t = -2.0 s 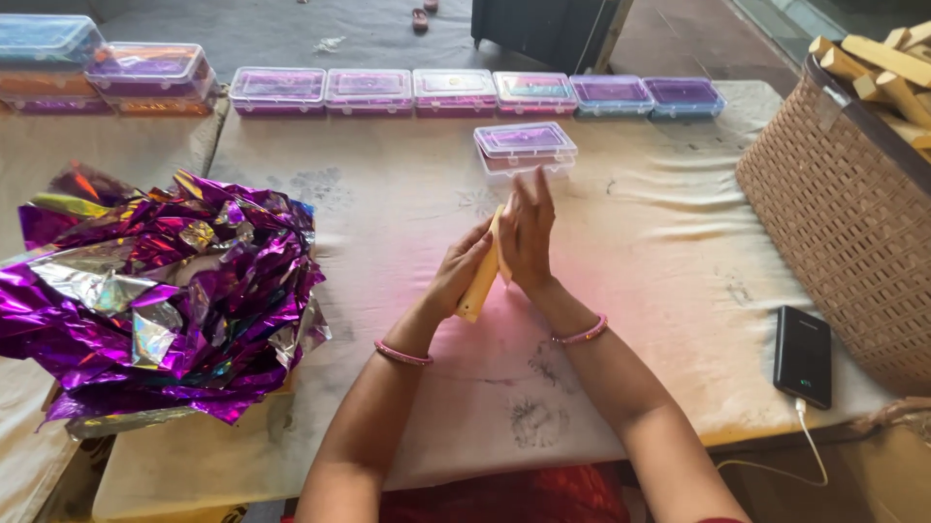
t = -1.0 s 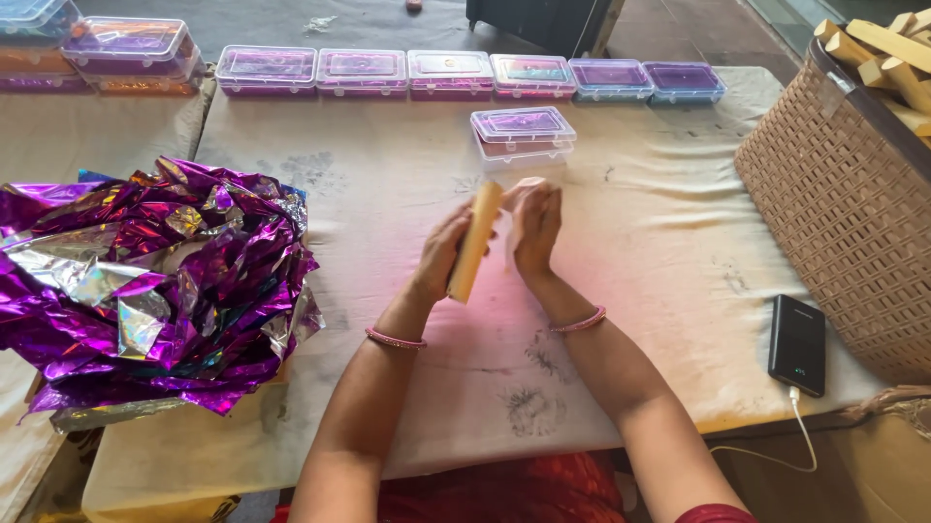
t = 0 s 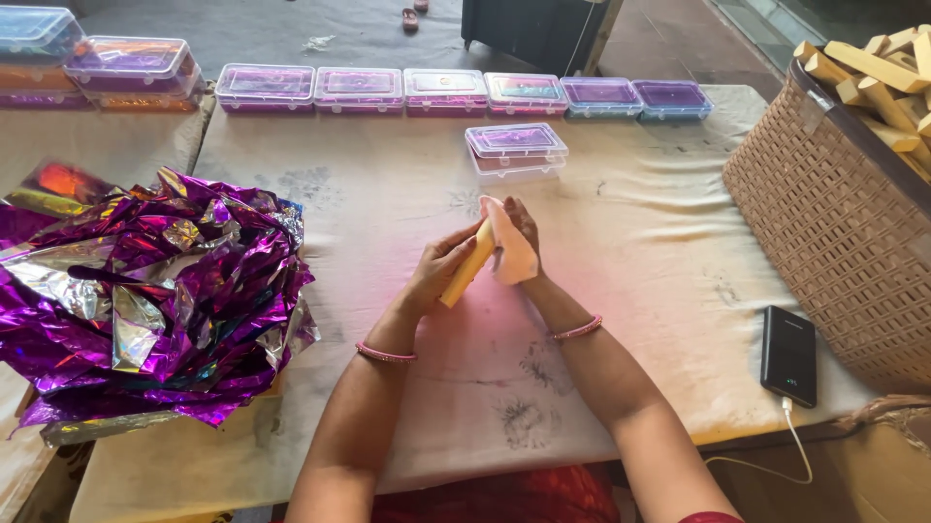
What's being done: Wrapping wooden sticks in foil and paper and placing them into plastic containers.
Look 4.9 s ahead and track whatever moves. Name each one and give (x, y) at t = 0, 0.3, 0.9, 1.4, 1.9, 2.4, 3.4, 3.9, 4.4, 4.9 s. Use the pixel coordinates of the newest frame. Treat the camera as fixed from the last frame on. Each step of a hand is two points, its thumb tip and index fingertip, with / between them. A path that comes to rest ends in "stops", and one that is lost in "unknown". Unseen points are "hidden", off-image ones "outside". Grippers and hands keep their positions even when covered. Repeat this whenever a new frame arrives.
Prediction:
yellow wooden stick: (468, 263) (448, 254) (481, 261) (456, 231) (415, 216) (482, 228) (481, 241) (493, 231) (471, 239) (481, 238)
peach-pink cloth: (509, 243) (465, 234) (513, 204) (459, 231) (437, 237) (501, 202) (513, 210) (465, 260) (509, 218) (513, 211)
left hand: (473, 241)/(484, 225) (447, 224)/(454, 204) (484, 241)/(495, 225) (438, 225)/(452, 208) (409, 219)/(405, 195) (462, 247)/(450, 227) (468, 262)/(463, 234) (458, 248)/(437, 202) (465, 256)/(418, 192) (471, 263)/(424, 194)
right hand: (506, 203)/(494, 205) (469, 236)/(474, 187) (518, 202)/(510, 192) (436, 280)/(424, 241) (427, 258)/(438, 209) (524, 213)/(521, 191) (497, 216)/(506, 209) (446, 258)/(443, 234) (481, 226)/(489, 197) (513, 214)/(522, 195)

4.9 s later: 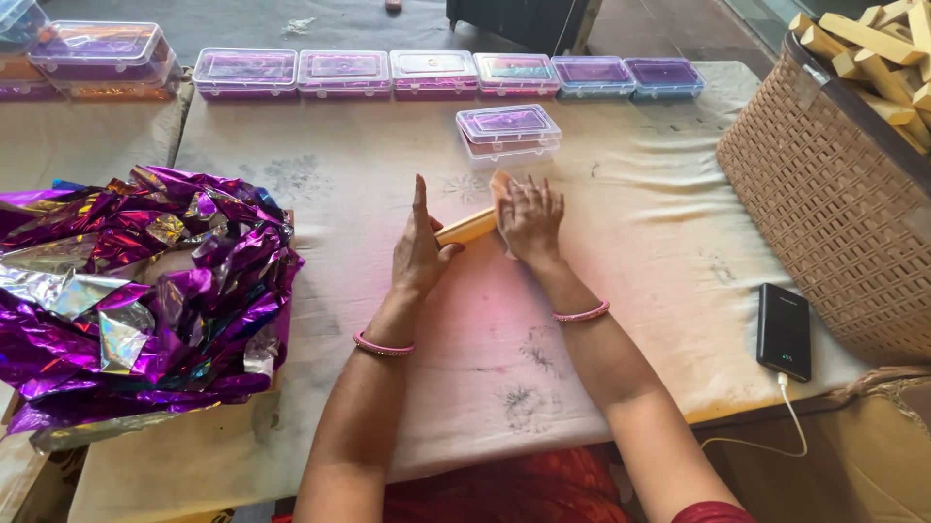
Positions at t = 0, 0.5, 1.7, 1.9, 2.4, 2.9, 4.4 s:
yellow wooden stick: (471, 224) (466, 228) (479, 236) (459, 218) (458, 237) (457, 251) (464, 221)
peach-pink cloth: (503, 196) (517, 206) (508, 209) (494, 204) (489, 203) (476, 231) (501, 220)
left hand: (462, 249)/(412, 180) (460, 248)/(426, 178) (473, 234)/(482, 219) (447, 217)/(459, 206) (452, 224)/(465, 219) (459, 227)/(472, 219) (443, 215)/(459, 199)
right hand: (504, 199)/(513, 179) (473, 214)/(483, 206) (525, 180)/(508, 186) (500, 191)/(499, 190) (468, 212)/(494, 166) (469, 216)/(470, 193) (426, 254)/(432, 198)

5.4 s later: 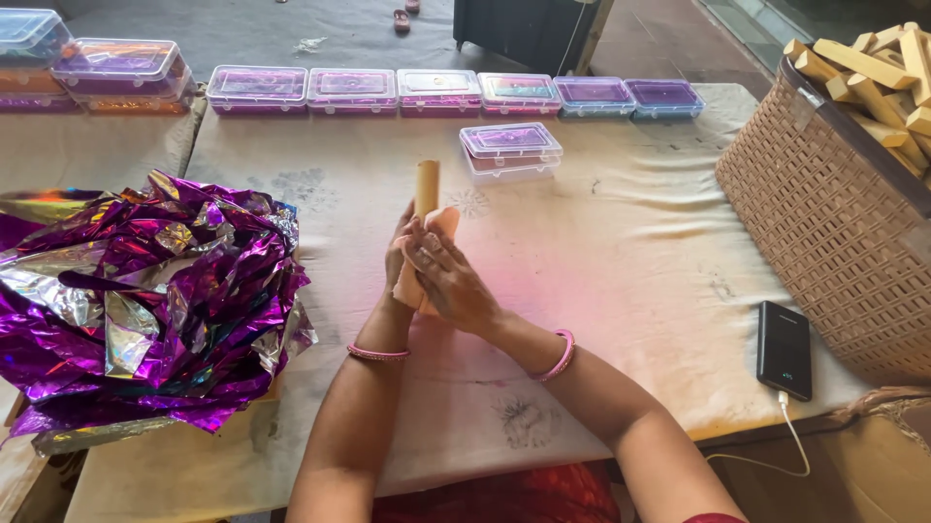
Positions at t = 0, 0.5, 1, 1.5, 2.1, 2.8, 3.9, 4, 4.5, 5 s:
yellow wooden stick: (426, 206) (447, 236) (468, 265) (465, 253) (461, 238) (468, 259) (452, 260) (433, 211) (472, 268) (410, 238)
peach-pink cloth: (425, 257) (473, 218) (489, 231) (459, 217) (497, 211) (501, 236) (473, 227) (446, 229) (485, 224) (458, 298)
left hand: (415, 220)/(418, 195) (464, 240)/(479, 226) (472, 247)/(483, 237) (448, 230)/(460, 213) (454, 234)/(464, 218) (466, 245)/(478, 235) (453, 237)/(463, 219) (417, 227)/(430, 207) (472, 248)/(479, 224) (385, 220)/(352, 200)
right hand: (419, 271)/(410, 236) (453, 243)/(452, 208) (505, 206)/(498, 200) (417, 284)/(406, 242) (473, 230)/(472, 225) (506, 198)/(493, 204) (452, 232)/(456, 214) (413, 273)/(418, 237) (491, 209)/(512, 186) (432, 277)/(436, 235)

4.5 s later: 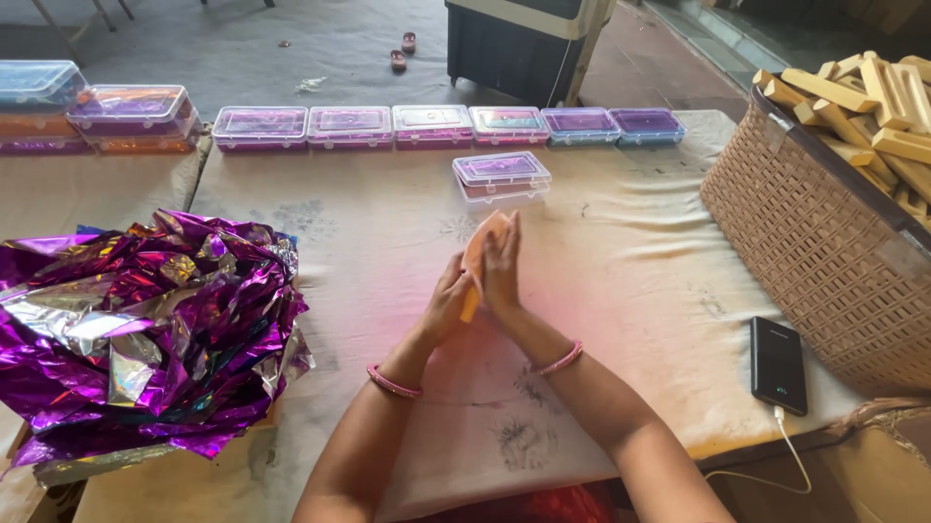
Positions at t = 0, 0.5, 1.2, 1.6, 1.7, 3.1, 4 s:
yellow wooden stick: (473, 291) (413, 262) (496, 263) (478, 268) (475, 268) (501, 259) (460, 262)
yellow wooden stick: hidden hidden (502, 269) (481, 278) (477, 279) (505, 269) (469, 284)
peach-pink cloth: (484, 247) (460, 320) (475, 257) (519, 258) (517, 256) (482, 234) (500, 234)
left hand: (473, 270)/(479, 247) (389, 245)/(357, 226) (448, 279)/(444, 266) (469, 288)/(451, 269) (468, 287)/(452, 267) (460, 281)/(447, 268) (452, 274)/(443, 267)
right hand: (490, 233)/(510, 211) (434, 300)/(438, 259) (449, 280)/(436, 254) (492, 245)/(503, 227) (490, 245)/(508, 217) (456, 274)/(454, 261) (476, 268)/(469, 257)

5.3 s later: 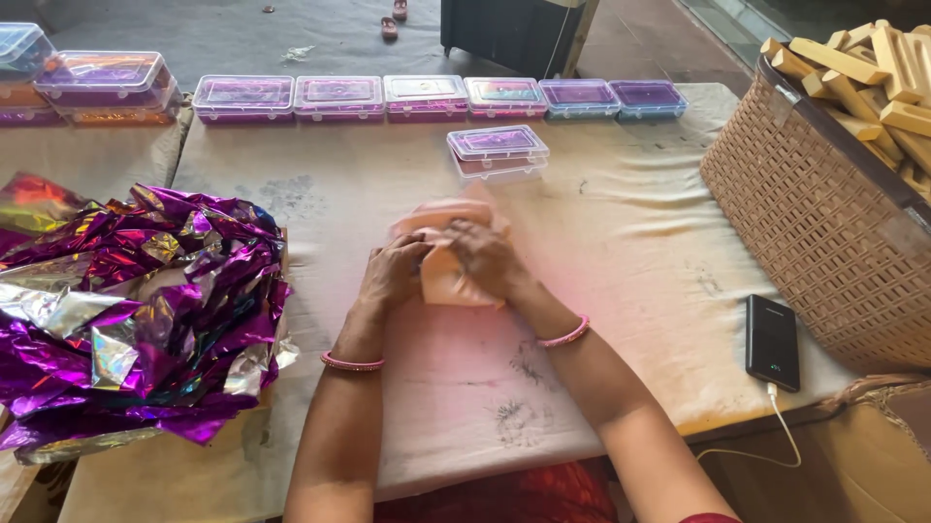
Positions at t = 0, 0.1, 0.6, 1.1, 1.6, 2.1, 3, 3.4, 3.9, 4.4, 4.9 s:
yellow wooden stick: (438, 247) (437, 248) (467, 222) (470, 223) (446, 241) (457, 240) (459, 235) (464, 234) (447, 240) (441, 243) (455, 237)
yellow wooden stick: (440, 264) (439, 265) (468, 259) (468, 259) (468, 259) (459, 266) (434, 267) (454, 258) (441, 261) stops
peach-pink cloth: (454, 256) (475, 238) (439, 222) (440, 225) (460, 217) (483, 213) (451, 225) (509, 211) (493, 208) (482, 216) (458, 235)
left hand: (431, 279)/(429, 244) (439, 276)/(434, 244) (447, 253)/(443, 228) (441, 256)/(434, 247) (436, 256)/(431, 246) (453, 266)/(442, 250) (424, 248)/(417, 236) (428, 255)/(429, 248) (444, 278)/(430, 233) (450, 278)/(419, 212) (441, 278)/(427, 249)
right hand: (453, 247)/(446, 230) (477, 232)/(474, 216) (435, 264)/(432, 244) (451, 251)/(448, 232) (458, 246)/(466, 230) (484, 230)/(488, 222) (444, 258)/(434, 246) (499, 233)/(490, 224) (476, 237)/(476, 216) (466, 239)/(468, 231) (435, 277)/(427, 269)

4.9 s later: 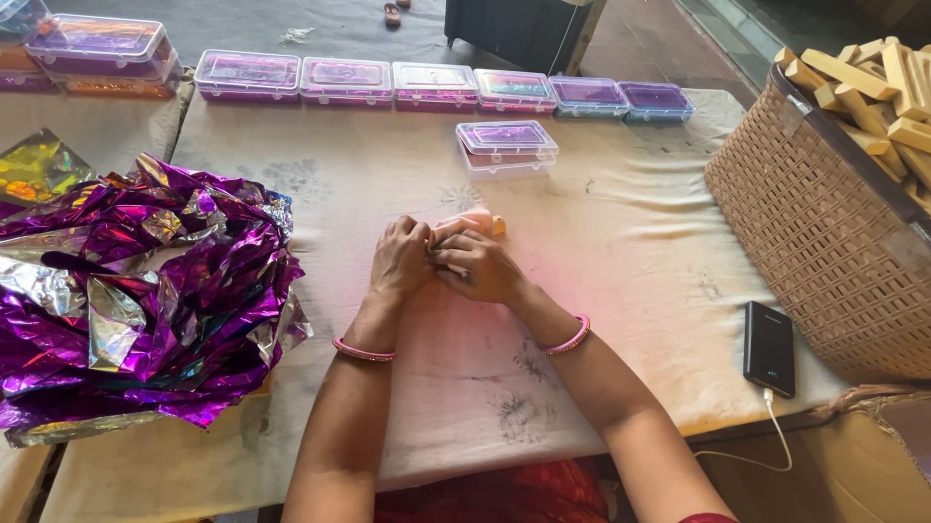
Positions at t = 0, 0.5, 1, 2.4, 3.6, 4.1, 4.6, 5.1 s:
yellow wooden stick: (460, 228) (448, 235) (450, 235) hidden (462, 227) (462, 225) (426, 200) (461, 227)
yellow wooden stick: (452, 252) (453, 254) (456, 252) hidden (467, 247) (466, 249) (478, 268) (478, 268)
peach-pink cloth: (465, 225) (482, 203) (506, 205) (466, 231) (494, 184) (493, 201) (469, 214) (516, 201)
left hand: (443, 269)/(431, 238) (456, 274)/(439, 216) (439, 277)/(426, 201) (433, 267)/(404, 187) (453, 272)/(437, 231) (460, 266)/(438, 245) (440, 224)/(426, 214) (468, 250)/(440, 230)
right hand: (440, 266)/(432, 258) (474, 234)/(471, 223) (489, 225)/(486, 219) (428, 271)/(426, 231) (491, 218)/(488, 203) (496, 205)/(497, 191) (496, 219)/(492, 211) (546, 208)/(548, 190)

